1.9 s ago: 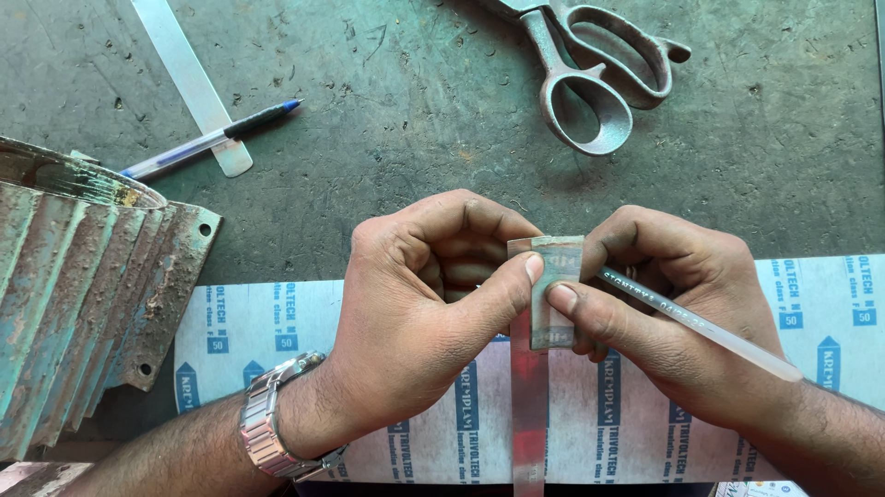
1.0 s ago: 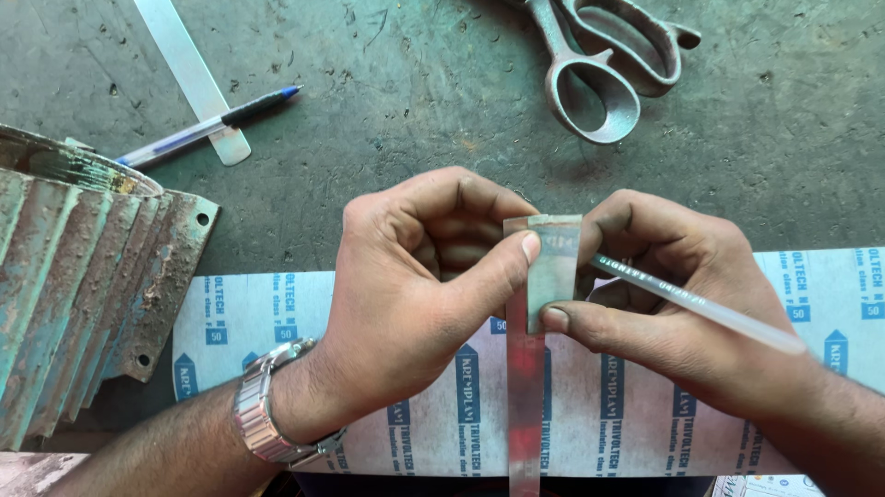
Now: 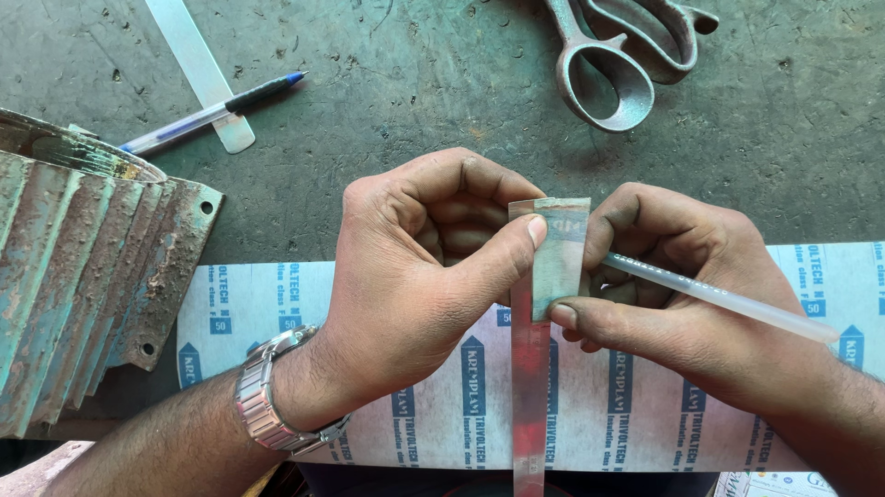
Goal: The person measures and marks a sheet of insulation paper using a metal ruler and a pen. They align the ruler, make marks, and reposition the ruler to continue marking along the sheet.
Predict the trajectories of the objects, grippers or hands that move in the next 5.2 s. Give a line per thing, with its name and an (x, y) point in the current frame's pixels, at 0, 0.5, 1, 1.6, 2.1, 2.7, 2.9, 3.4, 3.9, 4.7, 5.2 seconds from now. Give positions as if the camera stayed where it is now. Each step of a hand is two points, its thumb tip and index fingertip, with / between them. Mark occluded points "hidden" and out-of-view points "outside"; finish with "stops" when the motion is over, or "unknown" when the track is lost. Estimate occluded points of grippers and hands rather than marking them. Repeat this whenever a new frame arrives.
translucent white pen: (712, 294) (713, 295) (716, 296) (715, 297) (716, 297) (715, 298) (715, 297) (759, 224) (647, 353) (534, 485) (793, 294)
left hand: (533, 225)/(535, 206) (531, 227)/(534, 207) (531, 229)/(534, 209) (532, 228)/(535, 208) (530, 231)/(535, 208) (530, 231)/(535, 208) (533, 229)/(535, 209) (533, 230)/(534, 213) (529, 230)/(530, 212) (528, 236)/(529, 218) (537, 246)/(537, 227)
right hand: (564, 317)/(581, 277) (563, 319)/(581, 278) (565, 324)/(584, 284) (564, 325)/(589, 282) (565, 327)/(588, 284) (565, 326)/(590, 281) (567, 326)/(588, 284) (660, 325)/(672, 289) (615, 491)/(612, 474) outside/(549, 465) (632, 274)/(653, 201)

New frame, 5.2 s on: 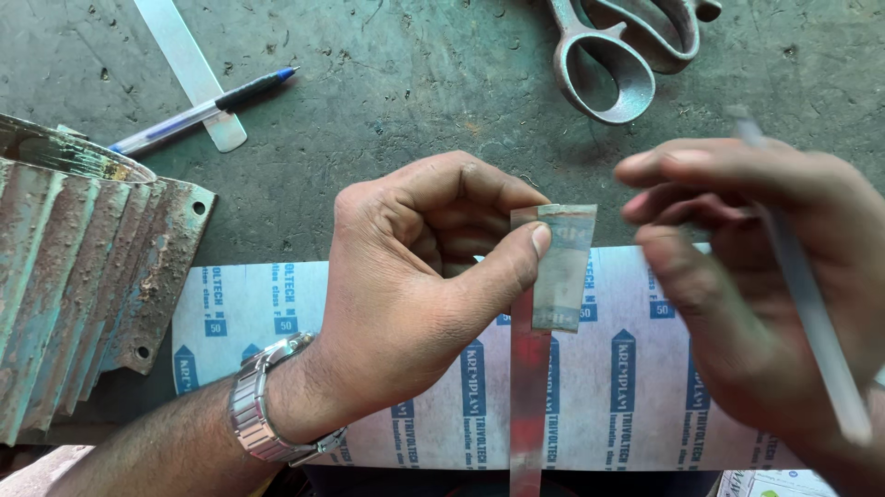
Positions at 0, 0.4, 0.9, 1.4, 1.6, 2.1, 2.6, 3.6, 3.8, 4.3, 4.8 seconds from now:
translucent white pen: (802, 283) (733, 270) (731, 270) (700, 277) (686, 284) (683, 283) (684, 284) (730, 262) (814, 216) (727, 331) (717, 347)
right hand: (635, 265)/(656, 190) (596, 272)/(595, 212) (594, 273)/(594, 215) (571, 312)/(565, 204) (565, 329)/(553, 203) (566, 333)/(553, 208) (565, 333)/(554, 210) (630, 259)/(597, 166) (746, 207)/(711, 127) (603, 350)/(607, 323) (582, 353)/(595, 331)

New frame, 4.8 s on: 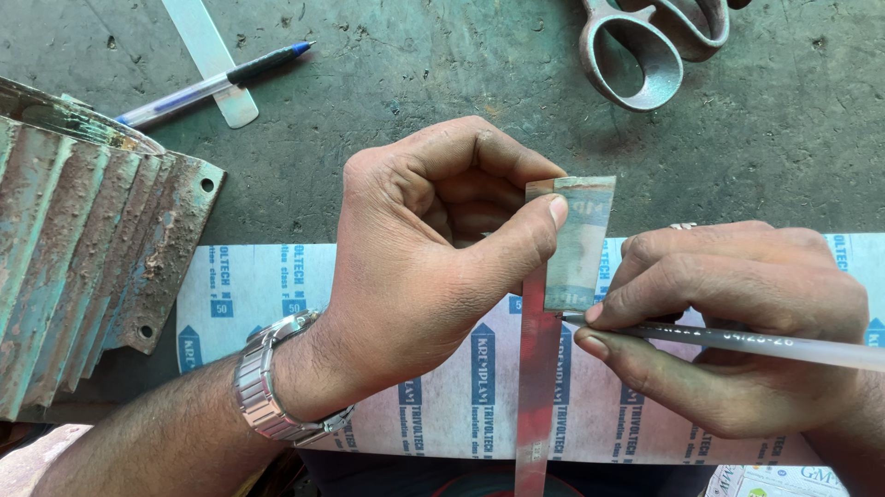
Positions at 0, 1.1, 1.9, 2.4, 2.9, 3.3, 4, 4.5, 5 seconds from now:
short steel ruler: (538, 370) (539, 370) (547, 358) (357, 404) outside outside (456, 456) (477, 496) (462, 486)
translucent white pen: (733, 340) (761, 272) outside outside (608, 349) (786, 381) (799, 464) (672, 431) (649, 420)
small folded insulation paper piece: hidden hidden (874, 42) (879, 32) (848, 182) stops
blue-printed insulation paper sheet: (602, 387) (602, 387) (602, 387) (602, 387) (613, 331) (678, 263) (829, 325) (772, 356) (781, 356)
left hand: (555, 208)/(554, 189) (554, 208)/(554, 190) (523, 162)/(529, 147) (253, 85)/(300, 72) (178, 431)/(193, 411) (253, 429)/(267, 415) (469, 266)/(444, 261) (485, 426)/(438, 319) (476, 457)/(432, 325)
right hand: (594, 343)/(608, 321) (613, 265)/(618, 237) outside/(874, 89) outside (566, 402)/(522, 336) (747, 375)/(694, 326) (704, 411)/(715, 377) (577, 390)/(576, 367) (568, 400)/(570, 361)

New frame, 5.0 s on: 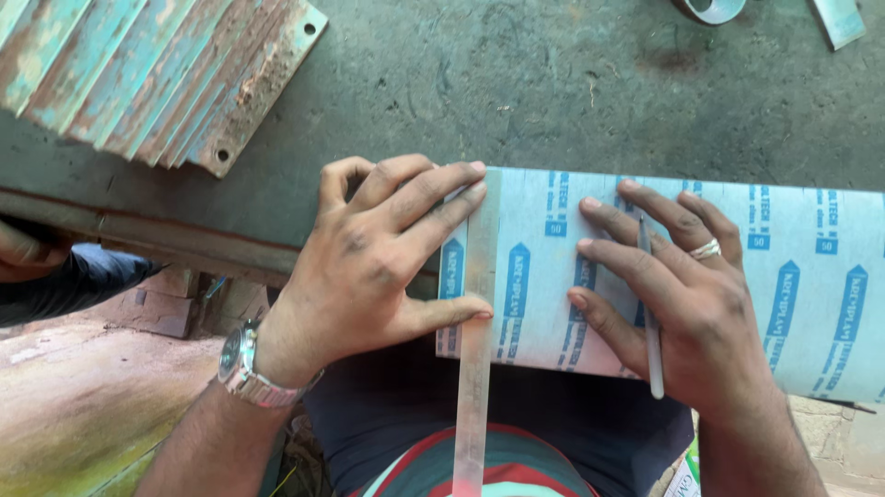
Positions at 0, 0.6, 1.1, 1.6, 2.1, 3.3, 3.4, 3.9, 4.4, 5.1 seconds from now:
translucent white pen: (650, 306) (681, 335) (704, 337) (695, 332) (695, 333) (615, 308) (617, 309) (618, 312) (619, 313) (618, 373)
blue-printed insulation paper sheet: (767, 283) (769, 287) (769, 287) (769, 287) (769, 287) (769, 287) (769, 287) (769, 287) (769, 287) (746, 283)
right hand: (577, 292)/(586, 251) (615, 295)/(613, 246) (602, 283)/(593, 254) (595, 285)/(596, 259) (592, 288)/(593, 261) (530, 301)/(524, 287) (529, 300)/(524, 286) (528, 301)/(526, 288) (530, 302)/(526, 289) (560, 379)/(546, 317)

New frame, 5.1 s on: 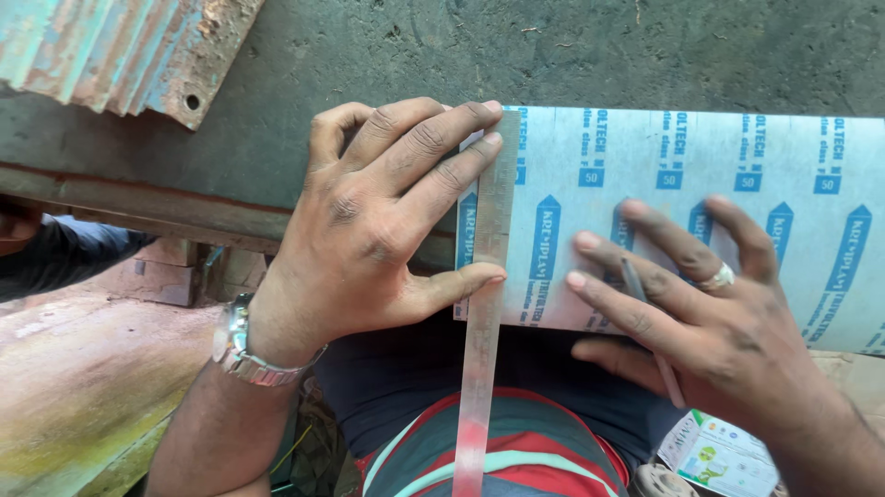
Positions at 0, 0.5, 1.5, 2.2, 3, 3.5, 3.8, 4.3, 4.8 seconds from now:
short steel ruler: (484, 306) (494, 284) (477, 335) (478, 335) (470, 327) (480, 280) (483, 279) (478, 261) (459, 265)
translucent white pen: (653, 331) (652, 261) (674, 210) (673, 210) (834, 209) outside outside (774, 241) (694, 277)
blue-printed insulation paper sheet: (788, 228) (805, 188) (811, 189) (812, 191) (767, 196) (791, 195) (779, 188) (821, 196) (814, 231)
left hand: (502, 276)/(492, 140) (503, 257)/(494, 96) (494, 353)/(506, 201) (496, 355)/(505, 200) (503, 271)/(492, 159) (520, 191)/(505, 71) (521, 205)/(495, 71) (525, 181)/(529, 73) (472, 189)/(475, 85)
right hand: (585, 338)/(572, 273) (580, 313)/(575, 207) (591, 271)/(589, 157) (592, 269)/(592, 154) (742, 196)/(764, 142) (802, 224)/(858, 152) (820, 201)/(872, 127) (741, 202)/(753, 155) (667, 250)/(673, 210)

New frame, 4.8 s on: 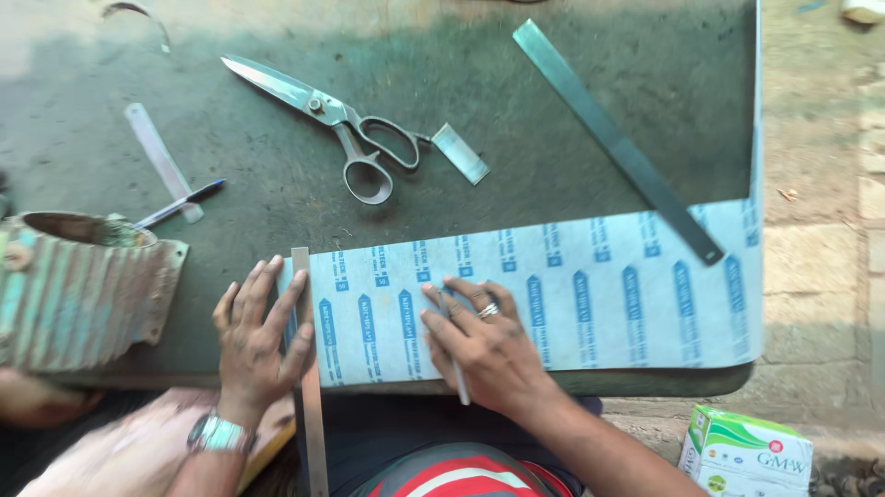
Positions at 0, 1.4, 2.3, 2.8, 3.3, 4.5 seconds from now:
short steel ruler: (308, 373) (315, 366) (302, 373) (312, 388) (321, 389) (346, 366)
translucent white pen: (454, 352) (454, 361) (359, 384) (366, 372) (359, 383) (383, 361)
blue-printed insulation paper sheet: (560, 297) (521, 286) stops
brown wooden stool: hidden hidden (393, 465) (393, 465) (393, 465) (343, 483)
left hand: (314, 325)/(303, 270) (322, 299)/(312, 235) (325, 301)/(276, 236) (340, 317)/(286, 250) (228, 450)/(239, 450) (329, 434)/(284, 443)
right hand: (436, 338)/(431, 313) (408, 358)/(396, 331) (334, 386)/(276, 371) (349, 375)/(296, 337) (328, 392)/(293, 357) (362, 376)/(331, 346)

